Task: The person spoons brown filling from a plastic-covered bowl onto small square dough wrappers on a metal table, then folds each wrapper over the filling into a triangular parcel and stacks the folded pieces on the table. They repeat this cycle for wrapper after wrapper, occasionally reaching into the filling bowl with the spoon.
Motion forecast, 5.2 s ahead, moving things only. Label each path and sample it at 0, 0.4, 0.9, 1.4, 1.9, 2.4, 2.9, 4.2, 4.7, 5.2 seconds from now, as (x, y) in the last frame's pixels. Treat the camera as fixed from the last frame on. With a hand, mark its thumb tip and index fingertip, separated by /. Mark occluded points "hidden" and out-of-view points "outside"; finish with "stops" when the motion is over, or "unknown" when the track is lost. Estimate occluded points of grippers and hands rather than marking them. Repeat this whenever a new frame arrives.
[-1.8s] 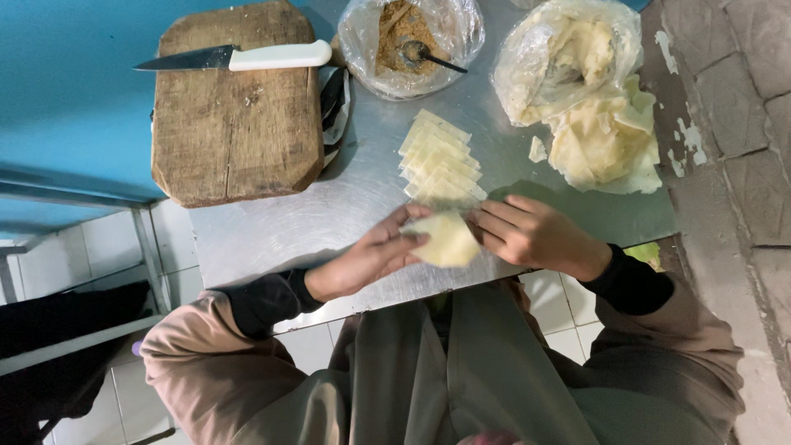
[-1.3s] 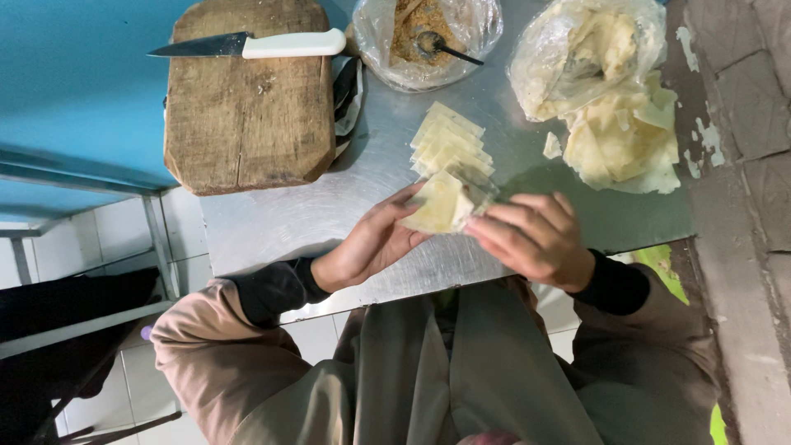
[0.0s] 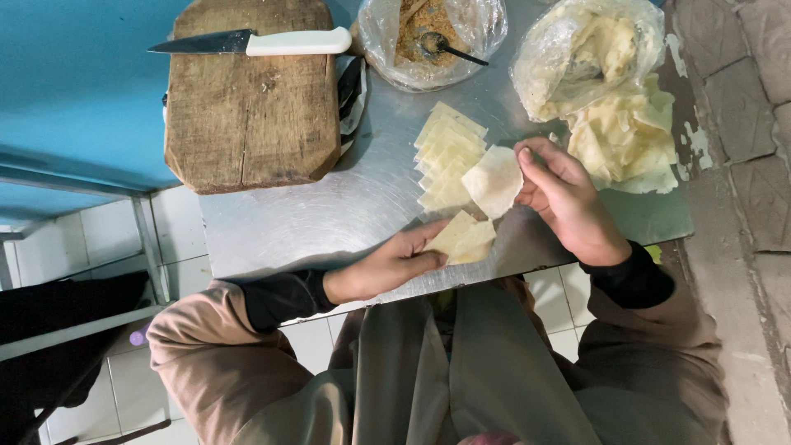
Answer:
small stack of pale dough wrappers: (462, 240) (451, 222) (471, 283) (472, 289) (473, 293) (472, 293) (472, 293) (277, 118) (270, 119) (270, 119)
single thin dough wrapper: (493, 180) (503, 178) (497, 199) (459, 218) (462, 222) (462, 222) (457, 217) (466, 214) stops
left hand: (444, 262)/(466, 219) (439, 246)/(451, 202) (451, 294)/(480, 264) (452, 301)/(482, 278) (451, 304)/(480, 283) (451, 303)/(481, 283) (451, 303)/(480, 282) (264, 117)/(257, 88) (411, 251)/(424, 240) (445, 295)/(481, 256)
right hand: (530, 156)/(514, 158) (522, 179)/(518, 158) (507, 198)/(501, 184) (473, 224)/(460, 203) (467, 222)/(463, 201) (468, 213)/(465, 200) (468, 203)/(469, 196) (604, 200)/(602, 195) (661, 126)/(645, 89) (624, 64)/(612, 42)

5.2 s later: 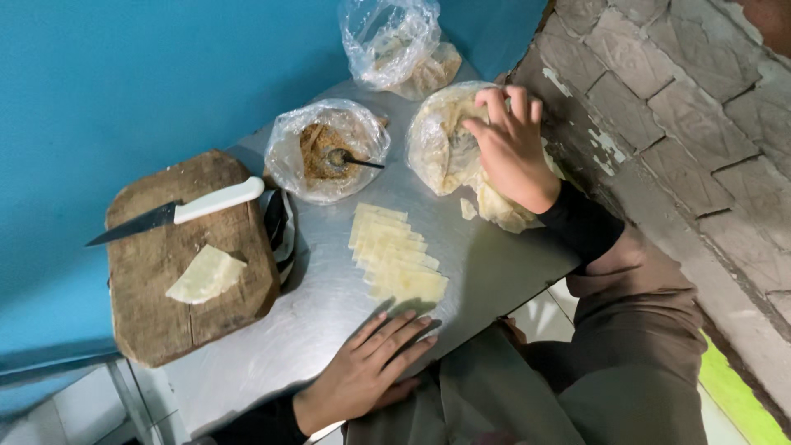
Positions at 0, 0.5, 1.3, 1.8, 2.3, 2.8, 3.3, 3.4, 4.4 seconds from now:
left hand: (414, 383)/(431, 336) (418, 378)/(433, 324) (418, 377)/(434, 324) (418, 377)/(433, 323) (417, 373)/(417, 310) (419, 374)/(419, 307) (420, 375)/(415, 303) (421, 375)/(414, 302) (417, 369)/(396, 296)
right hand: (487, 138)/(471, 125) (448, 166)/(419, 163) (475, 166)/(451, 167) (474, 180)/(456, 182) (474, 173)/(465, 184) (472, 172)/(452, 166) (470, 170)/(452, 173) (472, 169)/(456, 175) (428, 258)/(392, 271)

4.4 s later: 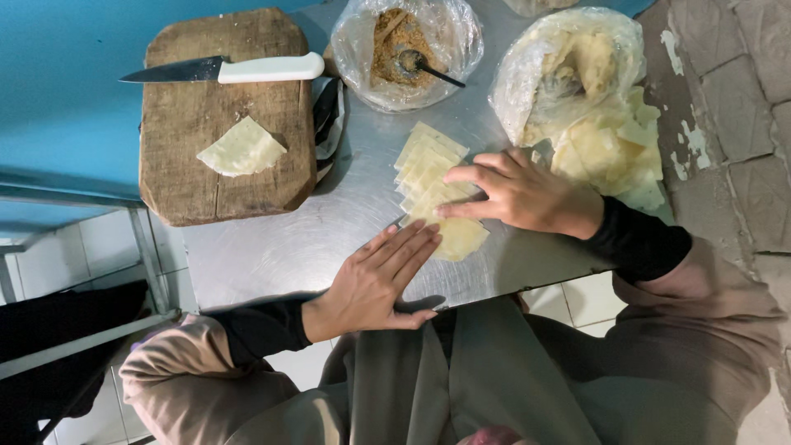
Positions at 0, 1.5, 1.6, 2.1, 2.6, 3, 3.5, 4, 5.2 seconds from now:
left hand: (432, 311)/(434, 234) (427, 293)/(438, 235) (426, 292)/(438, 235) (426, 290)/(438, 235) (425, 287)/(437, 235) (423, 287)/(437, 235) stops
right hand: (480, 204)/(438, 207) (478, 203)/(445, 201) (479, 203)/(450, 200) (481, 175)/(449, 179) (486, 185)/(436, 187) (486, 185)/(447, 178) (492, 164)/(451, 163) (480, 178)/(433, 176) (469, 168)/(436, 168)

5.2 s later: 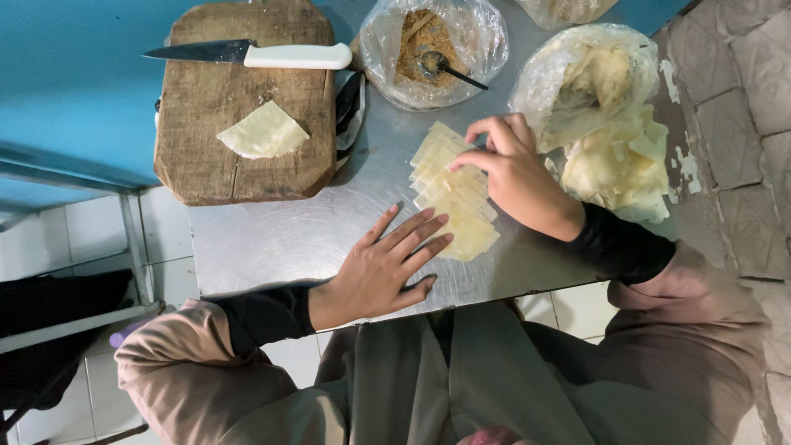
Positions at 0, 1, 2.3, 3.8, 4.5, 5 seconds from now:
right hand: (488, 167)/(456, 165) (467, 167)/(456, 161) (497, 179)/(452, 162) (490, 180)/(442, 174) (492, 186)/(452, 180) (486, 208)/(445, 203)

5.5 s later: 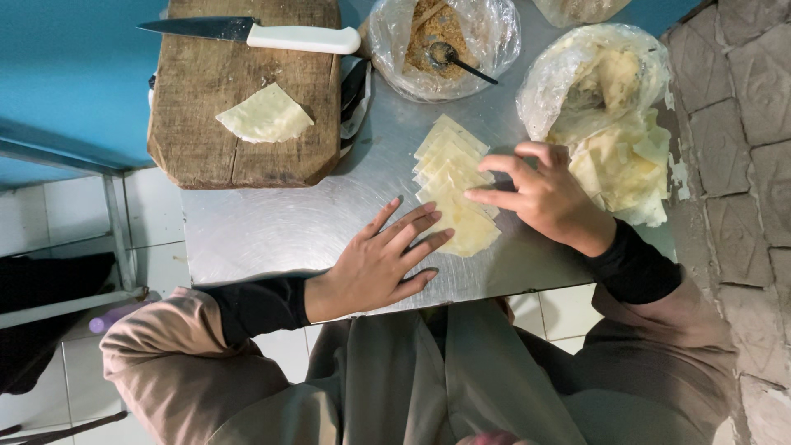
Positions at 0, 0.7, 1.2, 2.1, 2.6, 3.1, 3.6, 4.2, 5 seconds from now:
right hand: (501, 193)/(468, 193) (499, 188)/(458, 191) (501, 186)/(458, 195) (489, 203)/(456, 198) (498, 196)/(459, 207) (496, 212)/(461, 200) (510, 202)/(495, 204) (657, 132)/(625, 106) (616, 113)/(580, 108)

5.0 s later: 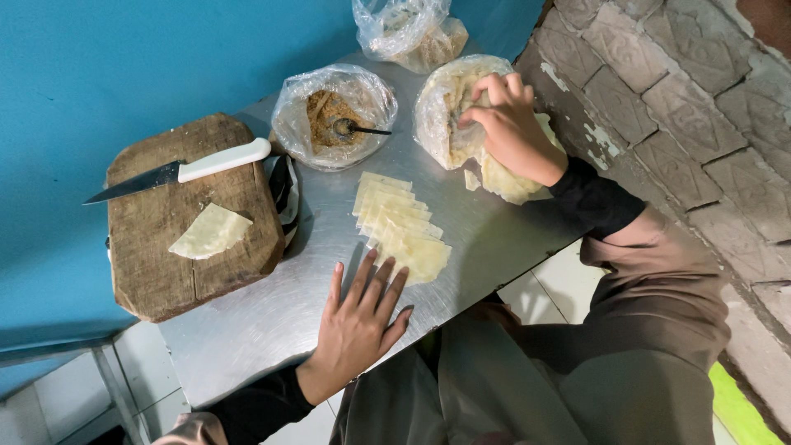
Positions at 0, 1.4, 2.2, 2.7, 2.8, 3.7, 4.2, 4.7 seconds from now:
right hand: (494, 118)/(466, 125) (409, 189)/(369, 191) (463, 125)/(453, 119) (470, 123)/(457, 117) (466, 126)/(453, 117) (416, 169)/(385, 181) (401, 170)/(363, 179) (402, 177)/(367, 172)

